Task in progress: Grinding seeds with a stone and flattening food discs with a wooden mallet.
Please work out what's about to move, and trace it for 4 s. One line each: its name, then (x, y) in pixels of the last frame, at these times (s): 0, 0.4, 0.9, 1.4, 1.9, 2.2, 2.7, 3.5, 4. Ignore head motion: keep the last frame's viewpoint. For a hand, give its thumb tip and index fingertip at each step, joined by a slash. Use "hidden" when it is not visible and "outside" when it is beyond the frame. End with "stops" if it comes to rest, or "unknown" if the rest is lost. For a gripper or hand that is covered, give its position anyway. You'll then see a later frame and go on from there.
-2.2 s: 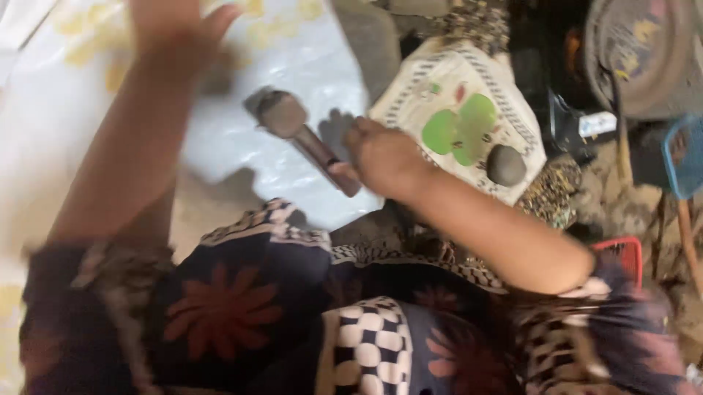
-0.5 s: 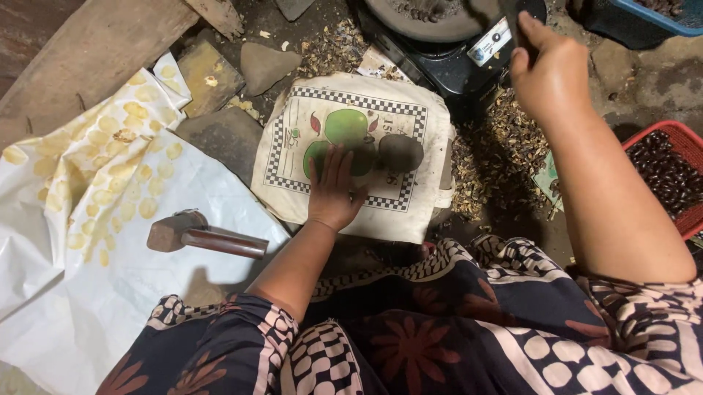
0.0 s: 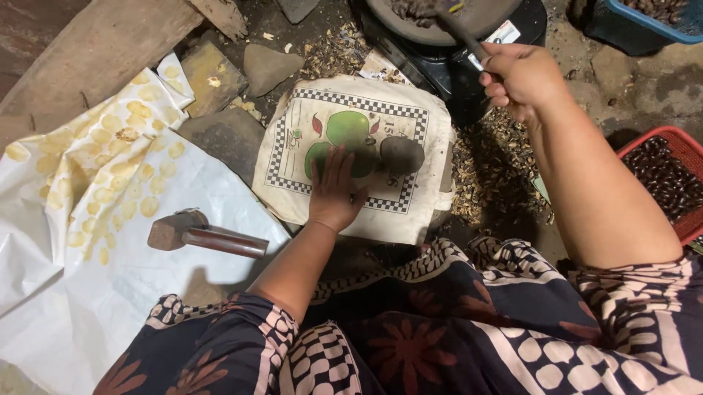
long wooden-handled spatula: (470, 42) (530, 27) (515, 33) (546, 25) (542, 19) (504, 29) (503, 31) (527, 27) (539, 27)
right hand: (488, 65)/(480, 47) (538, 53)/(544, 14) (523, 59)/(523, 22) (548, 48)/(551, 15) (543, 55)/(544, 16) (514, 57)/(512, 17) (511, 55)/(502, 36) (536, 56)/(538, 32) (548, 54)/(566, 44)

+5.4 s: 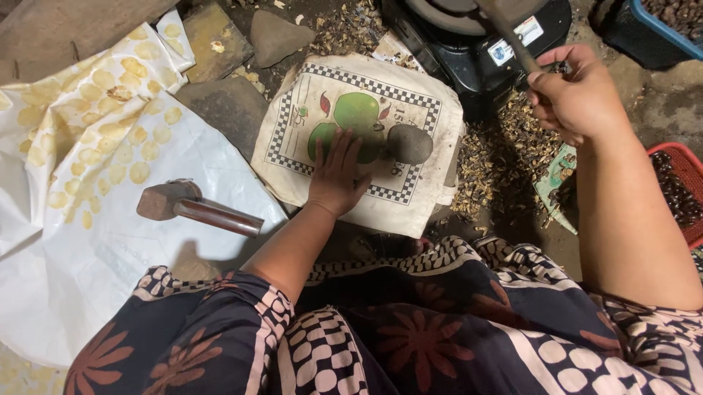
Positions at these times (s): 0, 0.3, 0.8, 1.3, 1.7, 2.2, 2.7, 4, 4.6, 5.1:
round grey stone: (410, 144) (410, 144) (410, 144) (401, 143) (405, 136) (392, 139) (366, 133) (376, 137) (395, 130) (398, 127)
long wooden-handled spatula: (511, 38) (508, 36) (514, 33) (510, 54) stops
left hand: (370, 175)/(359, 140) (347, 108)/(340, 82) (352, 95)/(363, 93) (366, 152)/(376, 140) (376, 151)/(368, 142) (362, 144)/(361, 136) (346, 149)/(341, 141) (356, 162)/(344, 153) (358, 118)/(353, 103) (366, 98)/(348, 66)
right hand: (532, 76)/(544, 61) (531, 84)/(543, 67) (519, 60)/(532, 46) (402, 152)/(391, 126) (394, 145)/(402, 124) (377, 144)/(386, 126) (355, 139)/(359, 116) (356, 145)/(368, 126) (377, 121)/(387, 104) (379, 65)/(392, 75)

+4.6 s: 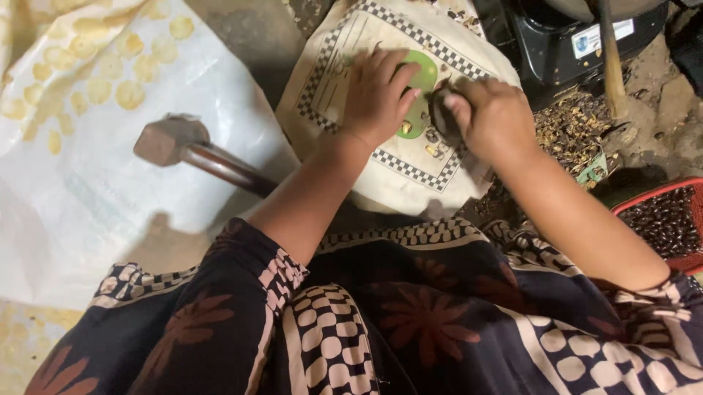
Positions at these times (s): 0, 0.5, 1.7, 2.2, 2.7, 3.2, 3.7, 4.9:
wooden-handled mallet: (202, 157) (202, 157) (202, 157) (202, 157) (202, 157) (202, 157) (202, 157) (177, 115)
round grey stone: (450, 112) (455, 110) (455, 110) (454, 118) (472, 119) stops
left hand: (417, 90)/(416, 71) (431, 67)/(421, 21) (401, 48)/(409, 27) (412, 134)/(414, 121) (378, 125)/(384, 123) (361, 111)/(365, 126) outside (117, 143)/(105, 141)
right hand: (447, 102)/(459, 83) (447, 27)/(453, 41) outside (442, 125)/(452, 123) (403, 106)/(408, 108) (422, 107)/(418, 98) (230, 174)/(221, 151) (167, 121)/(181, 93)

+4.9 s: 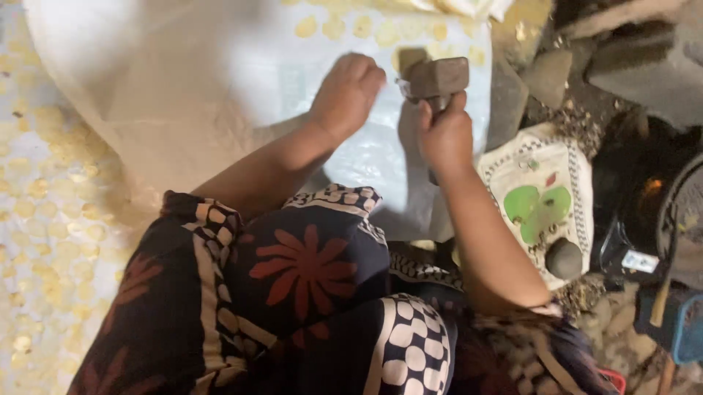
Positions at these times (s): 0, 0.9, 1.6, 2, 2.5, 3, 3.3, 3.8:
wooden-handled mallet: (437, 101) (479, 87) (410, 69) (425, 55) (386, 70) (390, 69) (385, 64) (408, 168)
left hand: (390, 83)/(385, 75) (361, 75)/(376, 60) (338, 80)/(341, 65) (354, 57)/(364, 40) (311, 72)/(320, 41) (315, 69)/(326, 47) (317, 64)/(317, 26) (309, 77)/(303, 40)
right hand: (431, 100)/(456, 91) (466, 105)/(474, 90) (403, 82)/(426, 82) (421, 61)/(438, 66) (380, 77)/(402, 72) (382, 76)/(407, 72) (382, 74)/(404, 68) (393, 185)/(413, 171)

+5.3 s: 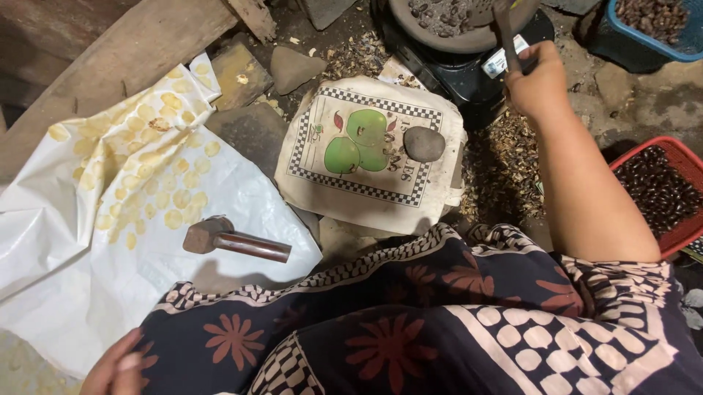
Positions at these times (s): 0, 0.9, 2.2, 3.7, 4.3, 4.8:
long wooden-handled spatula: (507, 39) (510, 42) (493, 51) (539, 45) (499, 56) (510, 71)
left hand: (153, 348)/(151, 322) (218, 311)/(199, 287) (220, 310)/(201, 288) (375, 151)/(374, 150) (369, 160)/(366, 153) (378, 159)/(372, 154)
right hand: (511, 78)/(521, 59) (522, 82)/(531, 68) (506, 95)/(512, 80) (546, 60)/(546, 39) (507, 78)/(508, 59) (403, 160)/(396, 133)

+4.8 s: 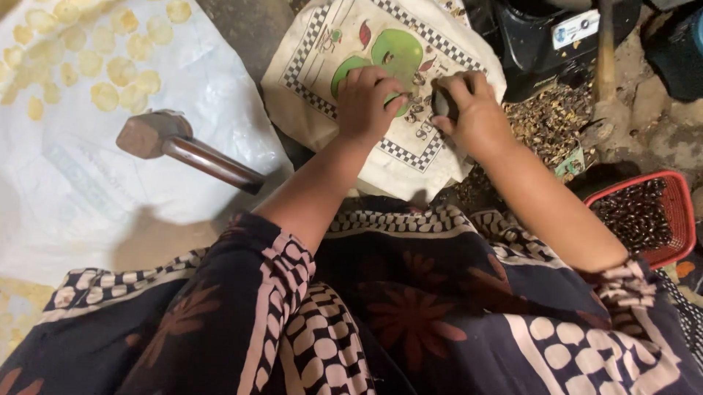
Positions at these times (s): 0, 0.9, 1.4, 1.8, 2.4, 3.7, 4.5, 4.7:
round grey stone: (448, 101) (419, 86) (405, 85) (387, 80) (381, 81) (385, 73) (389, 67) (374, 77)
left hand: (401, 100)/(397, 91) (392, 95)/(388, 79) (373, 86)/(370, 78) (361, 95)/(354, 75) (355, 98)/(350, 78) (341, 92)/(347, 76) (368, 99)/(350, 58) (360, 98)/(351, 61)
right hand: (440, 113)/(445, 75) (404, 94)/(420, 81) (390, 84)/(404, 64) (374, 78)/(386, 54) (368, 79)/(380, 56) (362, 76)/(378, 59) (369, 63)/(384, 46) (360, 80)/(370, 72)

